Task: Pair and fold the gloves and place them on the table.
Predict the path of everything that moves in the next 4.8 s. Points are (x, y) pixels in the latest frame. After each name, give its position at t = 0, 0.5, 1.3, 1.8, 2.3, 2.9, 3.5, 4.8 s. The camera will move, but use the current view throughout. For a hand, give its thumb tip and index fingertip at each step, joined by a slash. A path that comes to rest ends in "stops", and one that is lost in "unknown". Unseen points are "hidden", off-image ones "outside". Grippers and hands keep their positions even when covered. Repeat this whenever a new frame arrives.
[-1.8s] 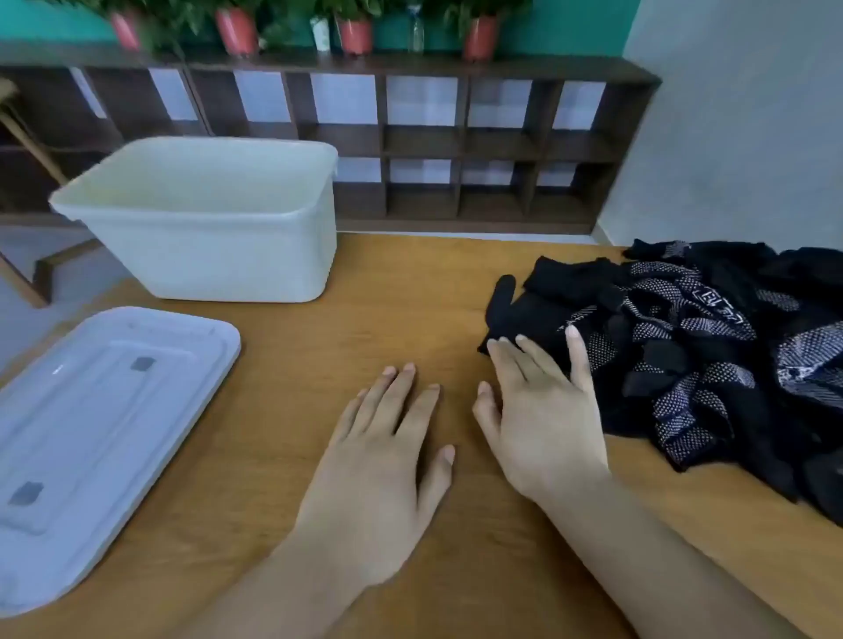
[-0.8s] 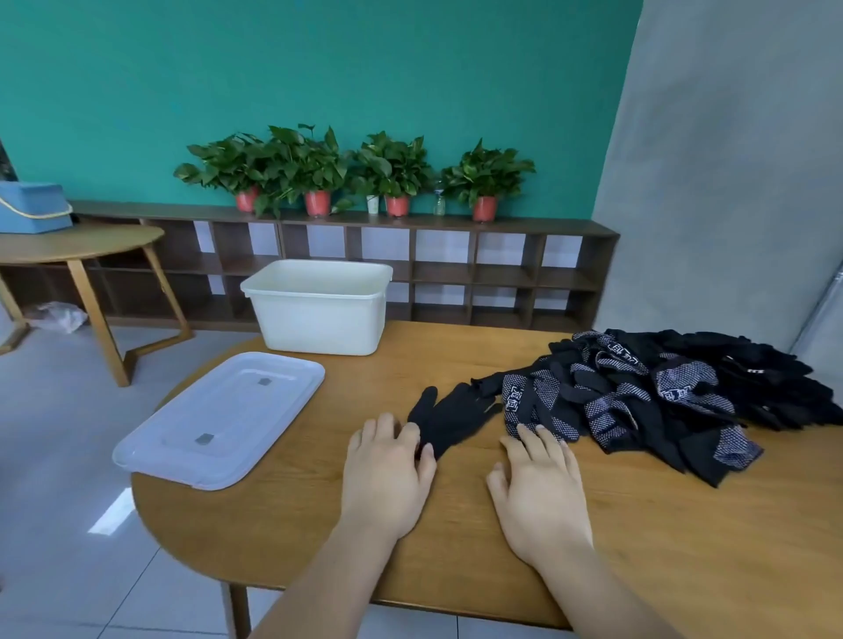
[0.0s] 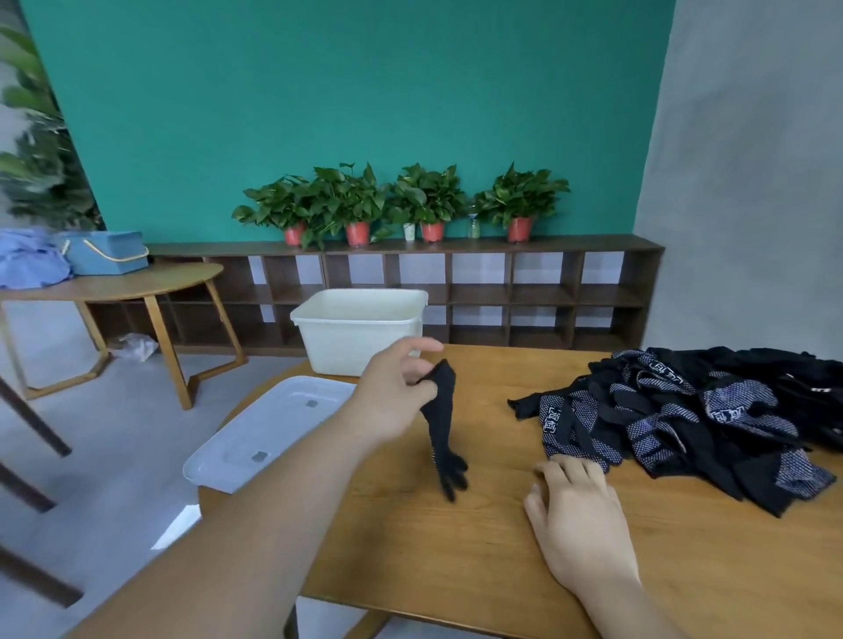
black dotted work glove: (443, 424) (447, 362) (437, 439) (433, 442) (431, 443) (429, 443) (427, 444) (420, 444)
black dotted work glove: (569, 428) (569, 428) (562, 429) (542, 442) (530, 451) (561, 464) (550, 503) (507, 467)
left hand: (428, 387)/(443, 350) (421, 361)/(447, 352) (476, 491)/(462, 453) (464, 486)/(456, 461) (459, 484)/(452, 461) (456, 483)/(448, 465) (453, 485)/(448, 465) (448, 489)/(443, 475)
right hand: (537, 491)/(542, 478) (536, 491)/(539, 479) (537, 485)/(551, 473) (527, 479)/(551, 461) (546, 494)/(543, 460) (588, 427)/(573, 416) (552, 534)/(548, 530) (512, 513)/(501, 485)

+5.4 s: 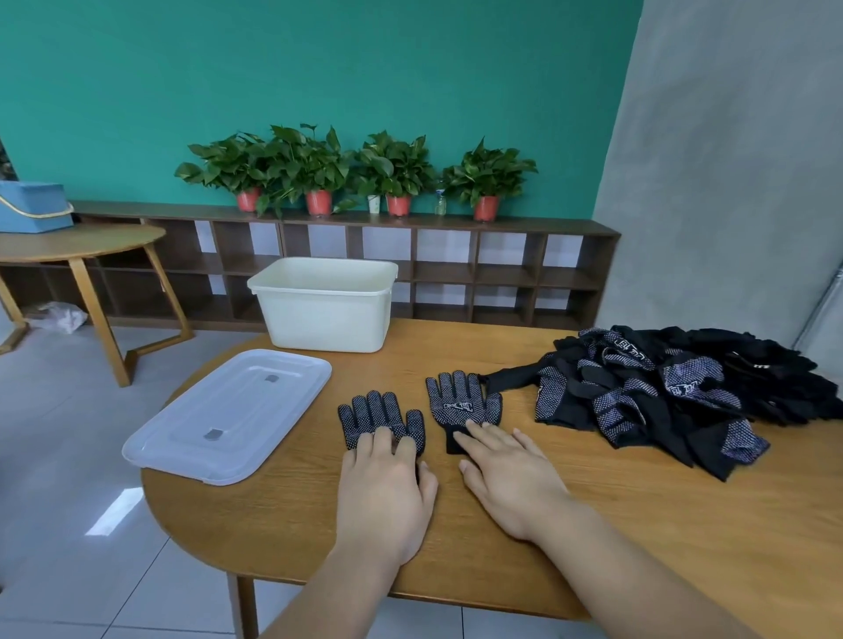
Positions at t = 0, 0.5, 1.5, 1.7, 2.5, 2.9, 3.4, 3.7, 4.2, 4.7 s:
black dotted work glove: (379, 422) (384, 418) (398, 419) (398, 418) (392, 421) (393, 421) (391, 418) (391, 419) (421, 418) (437, 421)
black dotted work glove: (543, 387) (543, 387) (564, 401) (540, 393) (516, 455) (514, 418) (458, 323) (455, 390) (504, 371) (507, 375)
left hand: (419, 466)/(409, 464) (435, 460)/(426, 442) (445, 466)/(439, 454) (440, 464)/(436, 452) (429, 465)/(426, 455) (429, 463)/(427, 451) (432, 459)/(429, 445) (435, 464)/(430, 451) (457, 475)/(453, 434) (456, 476)/(456, 443)
right hand: (463, 455)/(457, 424) (497, 409)/(498, 377) (575, 427)/(566, 419) (557, 399)/(552, 389) (595, 451)/(563, 442) (526, 372)/(527, 366) (474, 325)/(472, 317) (457, 440)/(457, 420) (493, 418)/(503, 393) (537, 443)/(547, 427)

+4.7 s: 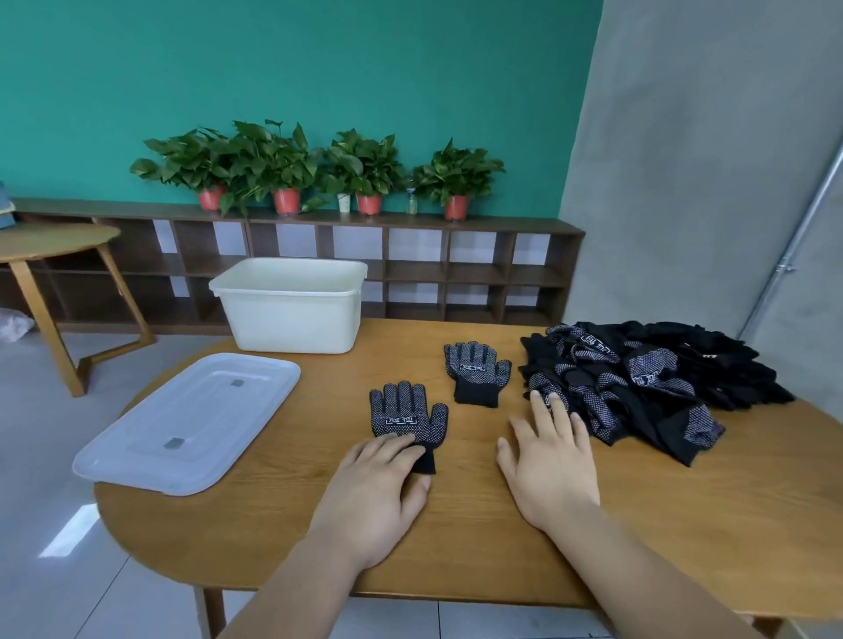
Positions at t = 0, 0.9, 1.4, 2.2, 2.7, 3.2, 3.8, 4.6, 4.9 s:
black dotted work glove: (549, 395) (506, 434) (499, 448) (527, 444) (513, 398) (473, 372) stops
black dotted work glove: hidden (554, 418) (554, 418) (554, 418) (554, 418) (554, 418) (539, 437) (504, 377) (489, 324)
left hand: (426, 474)/(426, 441) (418, 471)/(419, 447) (416, 469)/(416, 448) (413, 470)/(415, 448) (414, 468)/(417, 446) (414, 466)/(417, 447) (412, 471)/(415, 452) (413, 471)/(416, 455) (414, 466)/(418, 447)
right hand: (505, 437)/(515, 421) (526, 466)/(507, 434) (521, 463)/(513, 449) (514, 372)/(516, 364) (534, 338)/(525, 337) (481, 434)/(470, 407) (538, 479)/(527, 445) (521, 319)/(508, 307) (498, 347)/(486, 331)

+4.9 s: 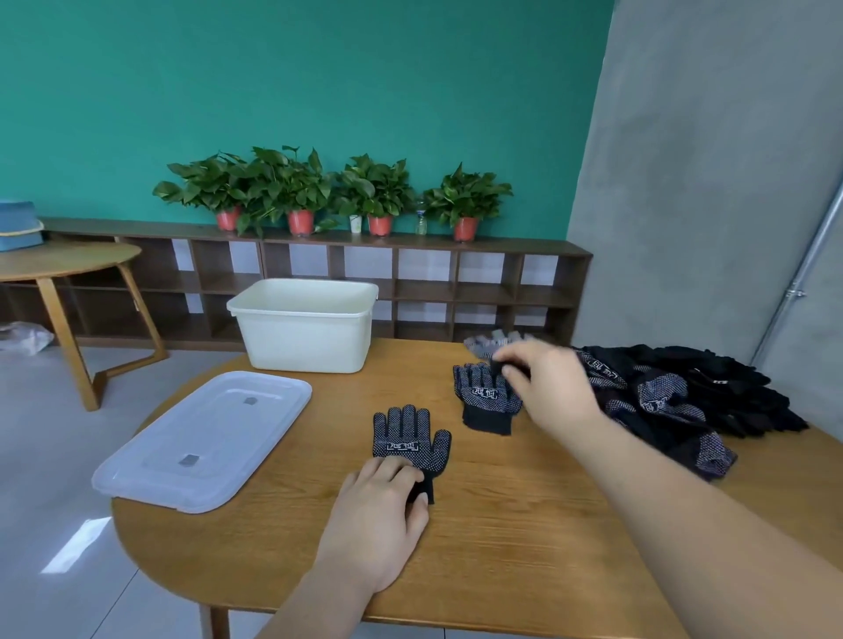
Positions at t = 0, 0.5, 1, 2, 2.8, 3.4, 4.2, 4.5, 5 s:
black dotted work glove: (408, 443) (409, 443) (410, 443) (412, 447) (414, 460) (409, 460) (422, 494) (455, 519) (486, 516)
black dotted work glove: (498, 348) (490, 402) stops
black dotted work glove: hidden hidden hidden (654, 439) (552, 396) (515, 488) (535, 509) (536, 566) (536, 566)
left hand: (422, 488)/(427, 469) (423, 493)/(427, 473) (422, 492)/(425, 473) (424, 497)/(424, 481) (430, 501)/(430, 468) (438, 501)/(440, 458) (438, 500)/(439, 506) (465, 507)/(466, 506) (461, 498)/(453, 464)
right hand: (506, 370)/(494, 355) (561, 450)/(571, 425) (620, 427)/(620, 399) (649, 474)/(635, 469) (576, 350)/(559, 349) (477, 527)/(479, 479) (502, 519)/(500, 510) (489, 544)/(498, 541) (527, 499)/(529, 495)

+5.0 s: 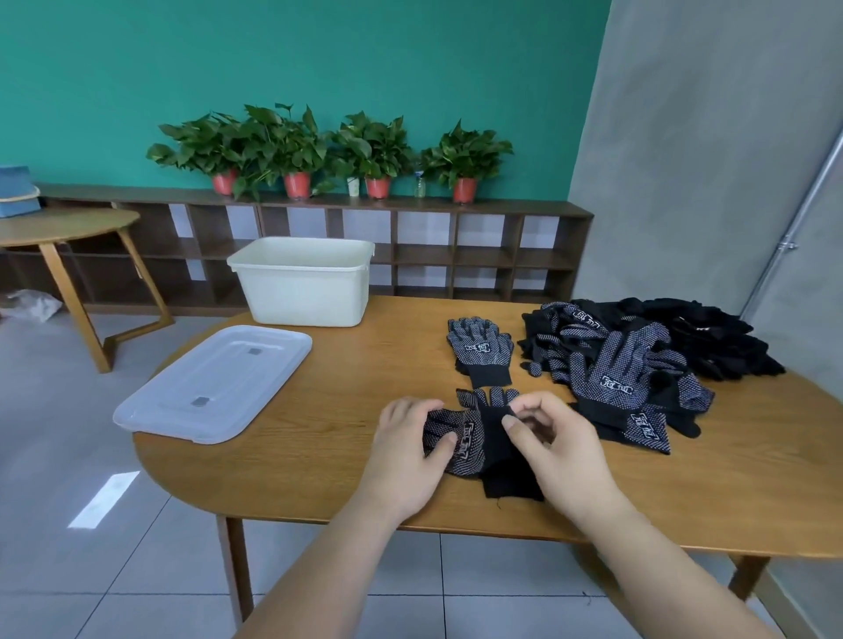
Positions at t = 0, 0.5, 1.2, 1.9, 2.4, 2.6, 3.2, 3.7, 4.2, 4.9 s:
black dotted work glove: (472, 441) (534, 386) (499, 420) (498, 433) (487, 436) (493, 437) (503, 437) (503, 436) (500, 439) (514, 438)
black dotted work glove: (507, 472) (507, 472) (507, 472) (500, 438) (487, 434) (489, 434) (506, 436) (510, 438) (509, 437) (520, 428)
left hand: (450, 429)/(443, 400) (465, 444)/(452, 407) (488, 468)/(455, 415) (488, 463)/(479, 418) (493, 474)/(468, 420) (491, 472)/(465, 411) (495, 491)/(489, 454) (494, 491)/(488, 468) (478, 462)/(481, 449) (477, 461)/(484, 427)
right hand: (508, 425)/(510, 420) (540, 317)/(538, 313) (510, 484)/(494, 461) (506, 442)/(493, 417) (482, 414)/(488, 387) (498, 438)/(504, 406) (524, 483)/(521, 470) (531, 481)/(524, 476) (520, 488)/(519, 466) (536, 437)/(540, 436)

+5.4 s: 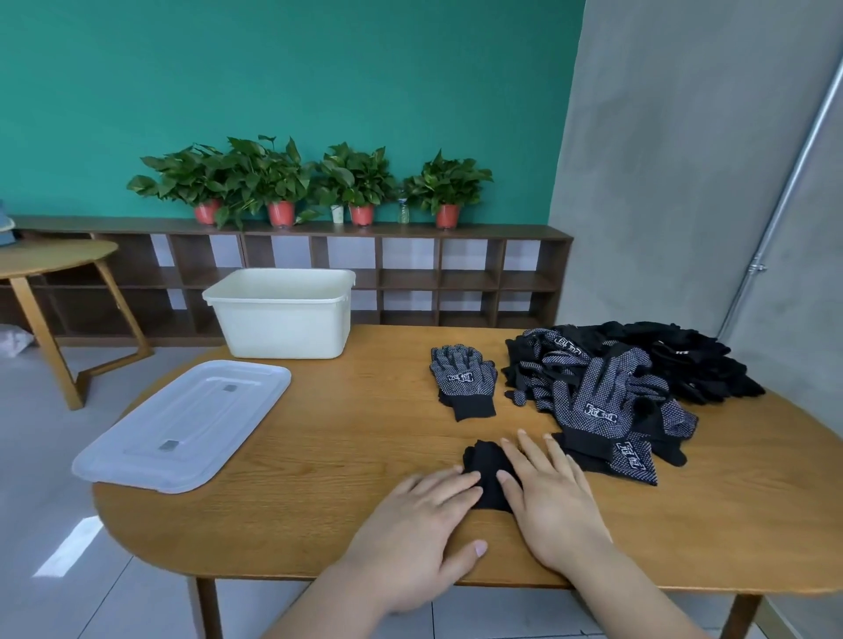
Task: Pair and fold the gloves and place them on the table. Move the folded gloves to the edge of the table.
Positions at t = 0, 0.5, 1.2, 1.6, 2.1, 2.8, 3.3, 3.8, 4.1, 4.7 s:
black dotted work glove: (490, 473) (446, 489) (334, 443) (316, 424) (307, 402) (290, 379) (285, 377) stops
black dotted work glove: (490, 477) (446, 493) (335, 447) (317, 427) (308, 405) (291, 382) (286, 380) stops
left hand: (487, 539)/(484, 477) (426, 501)/(423, 479) (255, 465)/(235, 437) (240, 447)/(221, 422) (248, 416)/(239, 397) (247, 430)/(237, 427) (262, 420)/(265, 402) (264, 419)/(270, 397) (263, 419)/(270, 403) (265, 425)/(271, 420)
right hand: (502, 466)/(504, 433) (467, 497)/(462, 480) (316, 481)/(325, 443) (295, 456)/(309, 424) (287, 428)/(300, 400) (287, 400)/(292, 370) (289, 399)/(293, 376) (287, 400)/(292, 374) (299, 401)/(303, 382) (322, 433)/(324, 434)

